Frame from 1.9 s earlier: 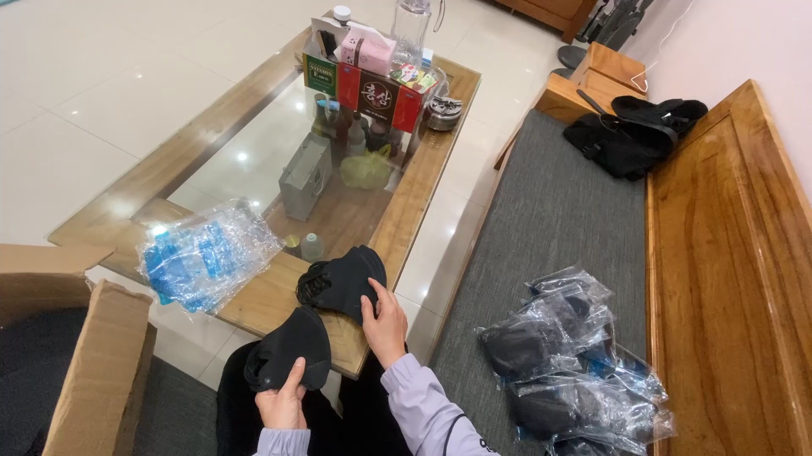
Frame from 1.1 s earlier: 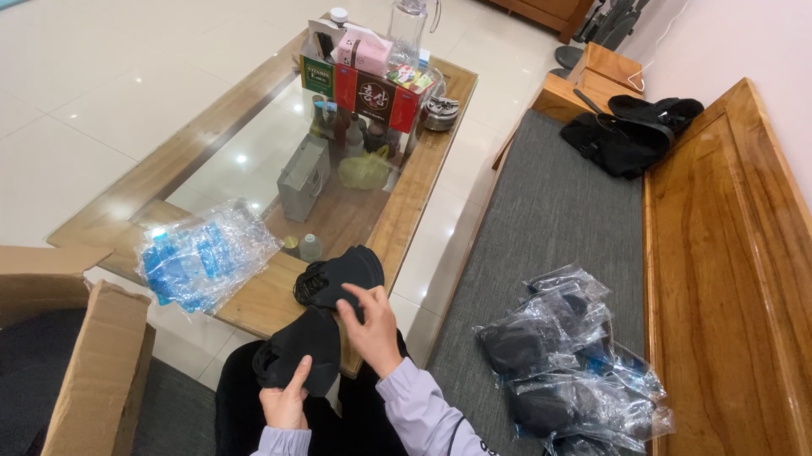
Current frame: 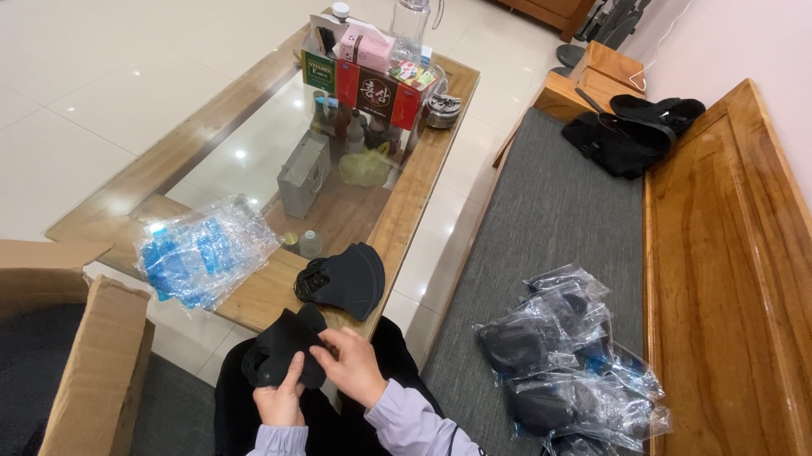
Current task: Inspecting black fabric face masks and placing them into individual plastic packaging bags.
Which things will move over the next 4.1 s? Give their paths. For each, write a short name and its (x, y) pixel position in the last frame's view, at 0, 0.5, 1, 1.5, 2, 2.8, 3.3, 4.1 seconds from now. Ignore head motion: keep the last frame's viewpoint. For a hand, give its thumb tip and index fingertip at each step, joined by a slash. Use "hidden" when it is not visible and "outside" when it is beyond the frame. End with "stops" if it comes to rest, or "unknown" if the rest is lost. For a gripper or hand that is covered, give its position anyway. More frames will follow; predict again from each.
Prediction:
small bunch of black face masks: (279, 357) (284, 352) (285, 349) (290, 349) (298, 349) (287, 354) (286, 360) (289, 348)
black fabric face mask: (294, 337) (330, 283) (344, 279) (344, 279) (345, 276) (345, 276) (345, 276) hidden
black fabric face mask: hidden hidden hidden hidden hidden (295, 345) (303, 325) (345, 278)
right hand: (313, 348)/(319, 349) (350, 292)/(355, 300) (365, 292)/(375, 270) (364, 294)/(373, 273) (344, 299)/(347, 282) (312, 338)/(317, 325) (327, 321)/(327, 312) (366, 291)/(374, 274)

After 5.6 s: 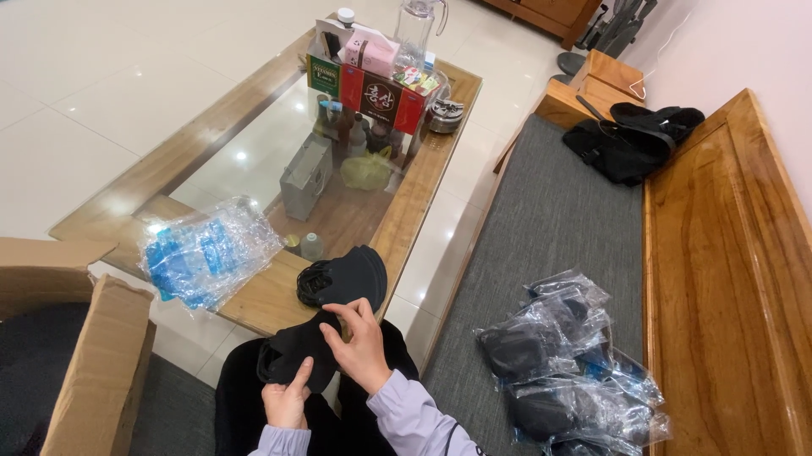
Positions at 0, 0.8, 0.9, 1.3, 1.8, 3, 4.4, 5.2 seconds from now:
small bunch of black face masks: (294, 356) (287, 359) (286, 359) (291, 351) (299, 346) (315, 339) (303, 350) (283, 349)
black fabric face mask: (304, 346) (297, 337) (298, 337) (346, 284) (350, 281) (354, 275) (354, 275) hidden
black fabric face mask: hidden hidden hidden hidden hidden (323, 329) (312, 326) (331, 291)
left hand: (311, 361)/(303, 351) (304, 357)/(301, 355) (308, 359)/(302, 351) (300, 363)/(288, 351) (308, 357)/(298, 347) (324, 345)/(316, 359) (315, 341)/(308, 340) (302, 358)/(283, 351)
right hand: (322, 324)/(324, 308) (316, 352)/(323, 350) (320, 344)/(323, 341) (363, 294)/(369, 288) (369, 294)/(380, 269) (347, 305)/(346, 291) (330, 334)/(338, 319) (361, 296)/(359, 294)

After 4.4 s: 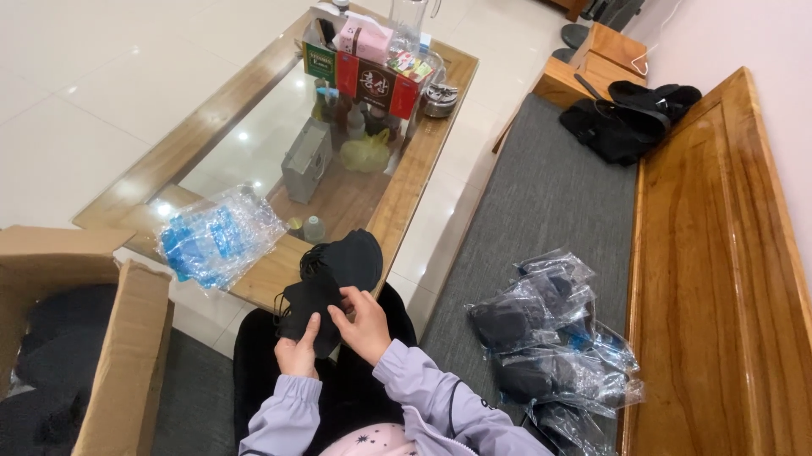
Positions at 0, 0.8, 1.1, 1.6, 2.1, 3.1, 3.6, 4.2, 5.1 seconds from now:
small bunch of black face masks: (307, 323) (290, 322) (284, 318) (297, 305) (301, 302) (301, 311) (305, 319) (288, 310) (295, 310)
black fabric face mask: (315, 301) (331, 271) (342, 262) (349, 258) (351, 258) (350, 254) (350, 254) hidden hidden
black fabric face mask: hidden hidden hidden hidden hidden (306, 297) (309, 287) (345, 263) (347, 260)
left hand: (318, 315)/(311, 314) (307, 330)/(290, 324) (298, 334)/(281, 333) (312, 310)/(291, 307) (312, 313)/(301, 306) (319, 311)/(307, 304) (313, 317)/(300, 321) (293, 320)/(279, 339) (301, 319)/(291, 326)
right hand: (331, 309)/(337, 296) (358, 275)/(356, 273) (362, 271)/(368, 262) (367, 270)/(365, 257) (367, 271)/(366, 258) (326, 295)/(329, 286) (331, 287)/(329, 280) (363, 269)/(376, 252) (362, 270)/(367, 253)

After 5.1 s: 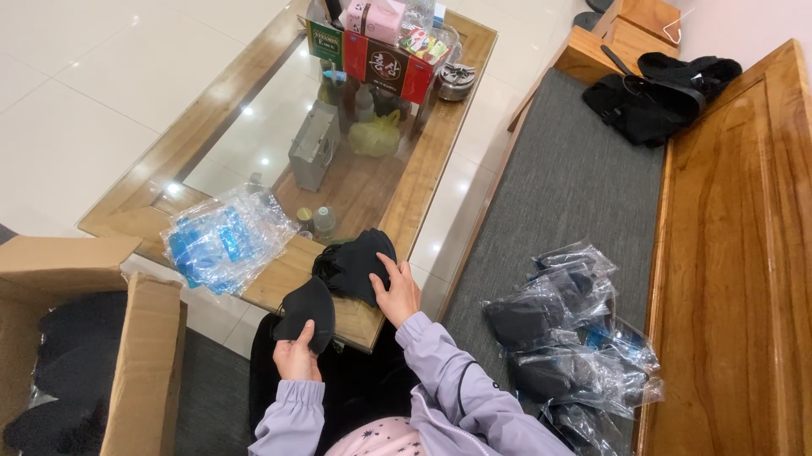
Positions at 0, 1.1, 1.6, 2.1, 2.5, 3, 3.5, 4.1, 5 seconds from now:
small bunch of black face masks: (306, 314) (317, 311) (358, 262) hidden hidden hidden hidden hidden hidden
stack of black face masks: (357, 265) (357, 265) (357, 265) (354, 267) (347, 279) (345, 296) (347, 297) stops
left hand: (312, 323)/(302, 330) (325, 319)/(315, 309) (320, 318)/(308, 312) (321, 319)/(310, 312) (322, 308)/(302, 288) (346, 314)/(333, 265) (344, 318)/(342, 278) (327, 320)/(344, 274) (336, 323)/(347, 275)
right hand: (373, 274)/(378, 254) (334, 307)/(342, 308) (376, 268)/(385, 258) (365, 273)/(400, 241) (356, 289)/(380, 265) (345, 316)/(354, 283) (352, 315)/(351, 280) stops

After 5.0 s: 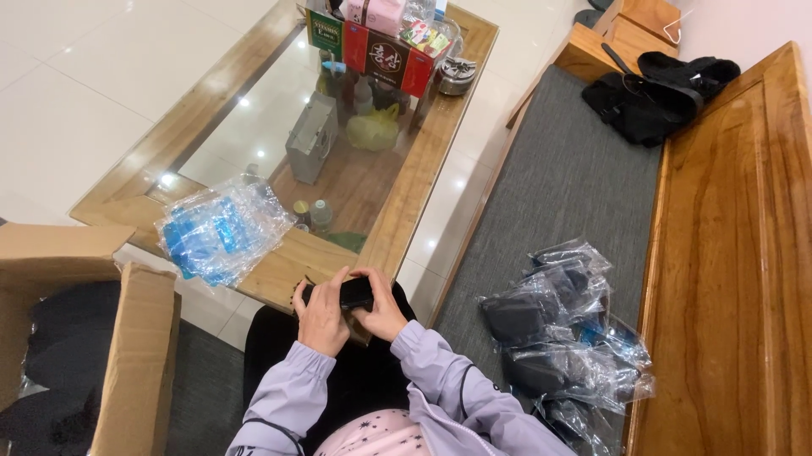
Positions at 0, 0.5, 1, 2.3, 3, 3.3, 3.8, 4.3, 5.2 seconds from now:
stack of black face masks: (348, 294) (350, 293) (343, 282) (327, 305) (357, 274) (355, 276) (356, 278) (371, 268) (355, 283)
clear plastic bag with blue print: hidden hidden hidden hidden (224, 225) (226, 225) (232, 227) (298, 262) (297, 271)
left hand: (333, 316)/(345, 267) (334, 316)/(348, 268) (345, 301)/(312, 265) (312, 284)/(321, 276) (263, 275)/(229, 250) (254, 255)/(225, 236) (251, 257)/(250, 251) (310, 294)/(314, 282) (324, 280)/(318, 281)
right hand: (355, 311)/(350, 274) (357, 308)/(355, 281) (352, 300)/(357, 275) (322, 316)/(331, 291) (357, 276)/(365, 268) (355, 278)/(363, 269) (356, 278)/(363, 271) (373, 265)/(378, 258) (349, 285)/(359, 275)

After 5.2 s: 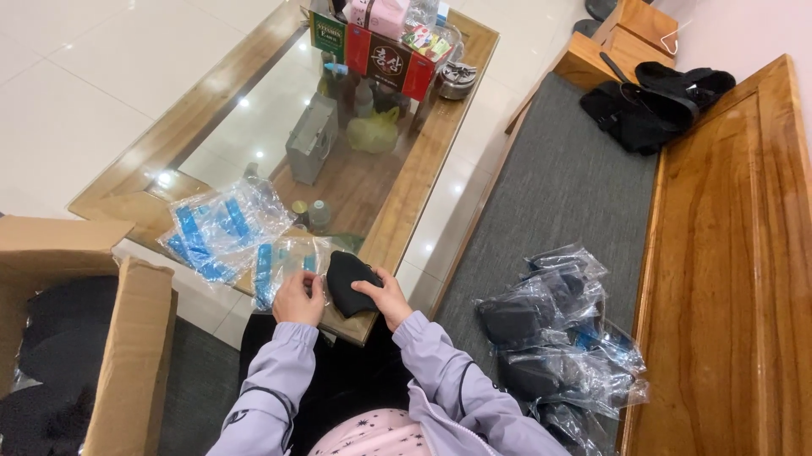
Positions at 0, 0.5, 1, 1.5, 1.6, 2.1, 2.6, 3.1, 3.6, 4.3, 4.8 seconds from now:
stack of black face masks: (353, 282) (349, 292) (352, 279) (345, 296) (343, 295) (334, 281) (341, 272) (330, 302) (313, 307) (356, 292) (356, 300)
clear plastic bag with blue print: (294, 270) (305, 256) (336, 238) (328, 261) (331, 264) (324, 264) (337, 272) (330, 305) (310, 307) (352, 293) (353, 301)
left hand: (321, 280)/(315, 280) (318, 287)/(329, 268) (352, 298)/(356, 278) (316, 281)/(303, 266) (323, 284)/(314, 269) (317, 282)/(310, 278) (346, 298)/(340, 287) (318, 303)/(312, 279) (287, 300)/(299, 290) (342, 318)/(319, 262) (340, 296)/(330, 292)
right hand: (346, 284)/(357, 275) (342, 292)/(352, 281) (348, 276)/(354, 269) (345, 286)/(348, 281) (345, 285)/(347, 283) (345, 298)/(345, 263) (357, 276)/(359, 251) (345, 303)/(342, 269) (366, 270)/(369, 257) (348, 314)/(349, 269) (345, 314)/(350, 281)

